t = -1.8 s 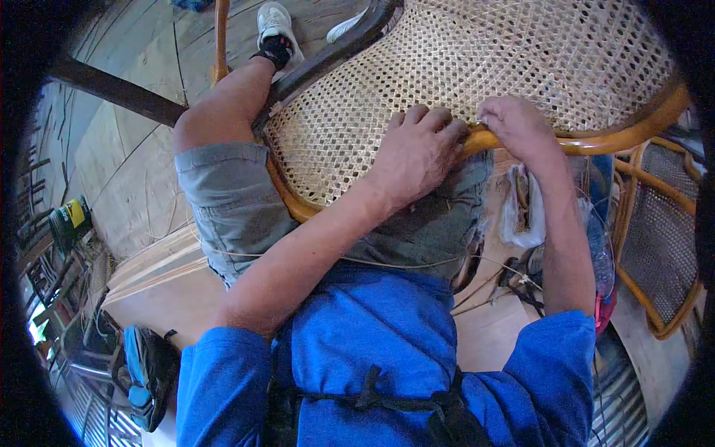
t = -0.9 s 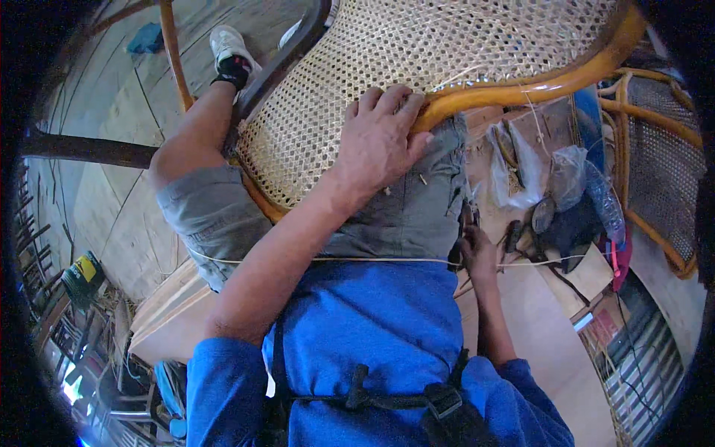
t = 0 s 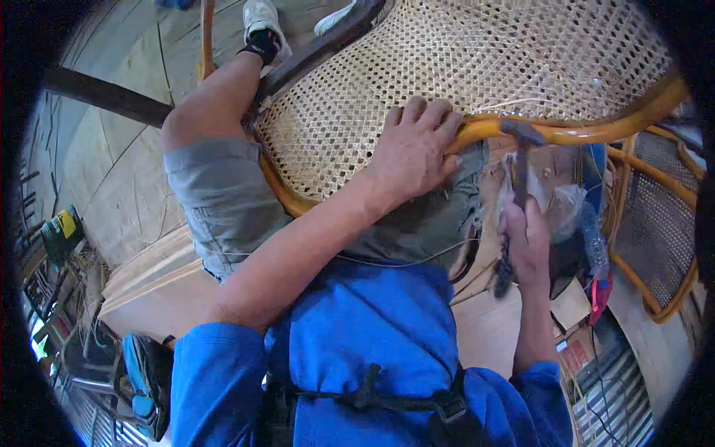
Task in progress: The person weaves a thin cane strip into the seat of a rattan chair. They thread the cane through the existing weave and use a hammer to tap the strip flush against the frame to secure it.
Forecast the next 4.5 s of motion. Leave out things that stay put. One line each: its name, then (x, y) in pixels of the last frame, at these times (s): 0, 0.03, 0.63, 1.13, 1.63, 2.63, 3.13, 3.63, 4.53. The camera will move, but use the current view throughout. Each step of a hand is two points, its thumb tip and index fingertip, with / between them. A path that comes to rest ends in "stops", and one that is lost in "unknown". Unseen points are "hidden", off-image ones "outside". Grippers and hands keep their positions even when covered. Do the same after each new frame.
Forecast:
small dark hammer: (520, 190) (514, 193) (506, 169) (510, 164) (507, 166) (505, 188) (447, 279) (439, 282) (449, 296)
long loose cane strip: (397, 265) (397, 265) (397, 265) (397, 265) (397, 265) (397, 265) (397, 265) (432, 259) (452, 241)
left hand: (455, 159)/(459, 117) (456, 159)/(461, 115) (452, 159)/(459, 116) (453, 161)/(455, 115) (454, 159)/(453, 113) (449, 157)/(429, 103) (445, 156)/(437, 105) (423, 264)/(419, 243) (441, 245)/(432, 236)
right hand: (515, 203)/(511, 205) (509, 202)/(505, 205) (500, 176)/(506, 181) (503, 178)/(506, 184) (502, 172)/(504, 180) (498, 191)/(495, 206) (449, 273)/(454, 266) (441, 281)/(450, 272) (439, 319)/(433, 322)

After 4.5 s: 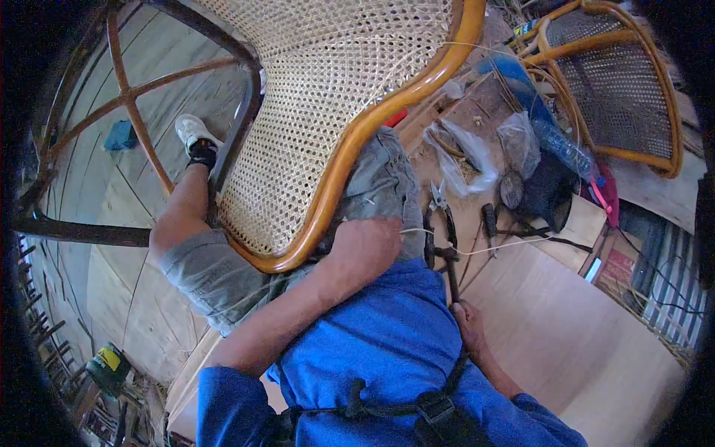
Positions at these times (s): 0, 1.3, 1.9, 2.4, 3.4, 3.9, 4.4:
long loose cane strip: (418, 230) (369, 195) (350, 218) (355, 208) (309, 244) (618, 146) hidden
left hand: (397, 239)/(387, 235) (282, 254)/(286, 273) (319, 247)/(320, 241) (305, 245)/(304, 225) (190, 314)/(194, 311) (79, 311)/(79, 311) (368, 141)/(364, 121)
right hand: (452, 305)/(452, 310) (453, 133)/(446, 133) (335, 219)/(336, 211) (330, 196)/(345, 196) (431, 141)/(442, 140) (615, 31)/(612, 31) (549, 139)/(546, 136)

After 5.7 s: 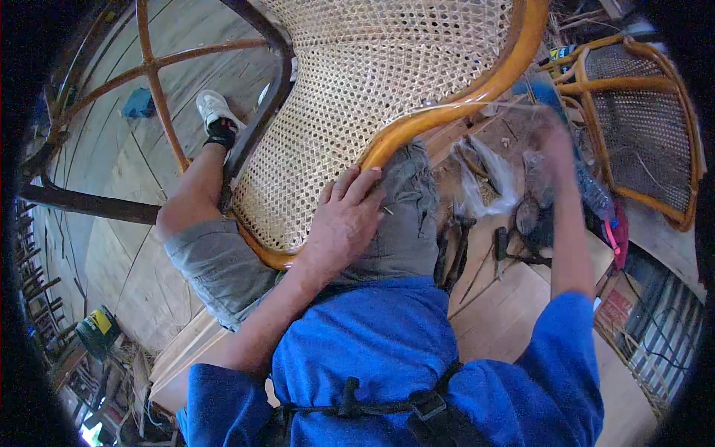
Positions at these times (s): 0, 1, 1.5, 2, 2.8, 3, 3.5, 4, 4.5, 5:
thin cane weaving strip: (497, 104) (532, 185) (532, 185) (532, 185) (532, 185) (532, 185) (532, 185) (532, 185) (497, 96) (510, 105)
left hand: (378, 219)/(383, 192) (376, 219)/(379, 195) (378, 220)/(381, 194) (417, 194)/(429, 185) (392, 191)/(419, 213) (406, 208)/(413, 224) (404, 213)/(411, 220) (390, 132)/(384, 133) (403, 124)/(402, 119) (407, 98)/(410, 94)
right hand: (539, 123)/(536, 121) (500, 189)/(507, 179) (492, 202)/(494, 199) (496, 208)/(491, 207) (428, 199)/(423, 199) (425, 199)/(419, 199) (417, 202)/(414, 202) (444, 125)/(442, 121) (428, 121)/(427, 119) (408, 114)/(403, 106)

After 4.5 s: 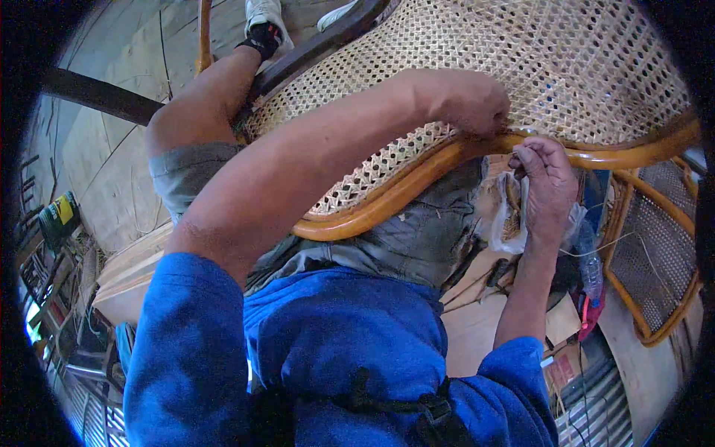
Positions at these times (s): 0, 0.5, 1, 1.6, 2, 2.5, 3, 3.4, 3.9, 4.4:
thin cane weaving strip: (564, 143) (571, 159) (577, 165) (576, 173) (574, 173) (584, 185) (612, 235) (611, 228) (610, 226) (601, 231)
left hand: (491, 130)/(488, 123) (510, 109)/(510, 104) (522, 102)/(520, 95) (539, 104)/(532, 95) (539, 92)/(529, 81) (409, 229)/(406, 217) (404, 233)/(400, 223) (407, 234)/(395, 227) (403, 236)/(396, 227) (386, 190)/(390, 214)
right hand: (522, 148)/(521, 144) (506, 128)/(505, 117) (496, 127)/(497, 115) (498, 126)/(494, 115) (492, 125)/(488, 117) (489, 120)/(491, 110) (495, 125)/(491, 116) (499, 126)/(496, 122) (499, 131)/(492, 124) (513, 137)/(515, 122)

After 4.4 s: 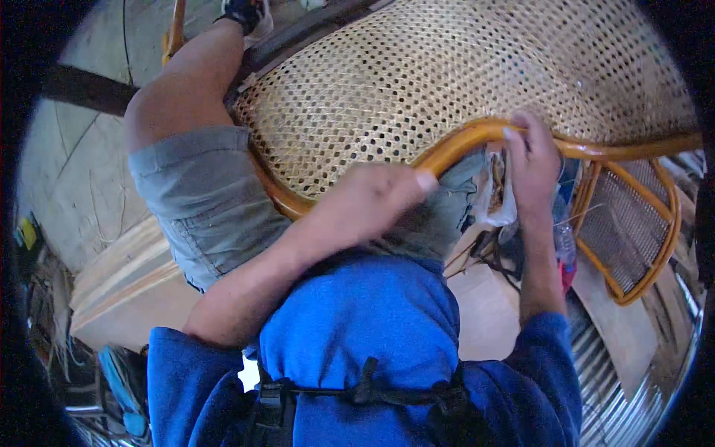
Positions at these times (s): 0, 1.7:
thin cane weaving strip: (583, 210) (555, 142)
left hand: (424, 179)/(412, 200) (393, 135)/(398, 155)
right hand: (517, 129)/(517, 115) (517, 192)/(515, 187)

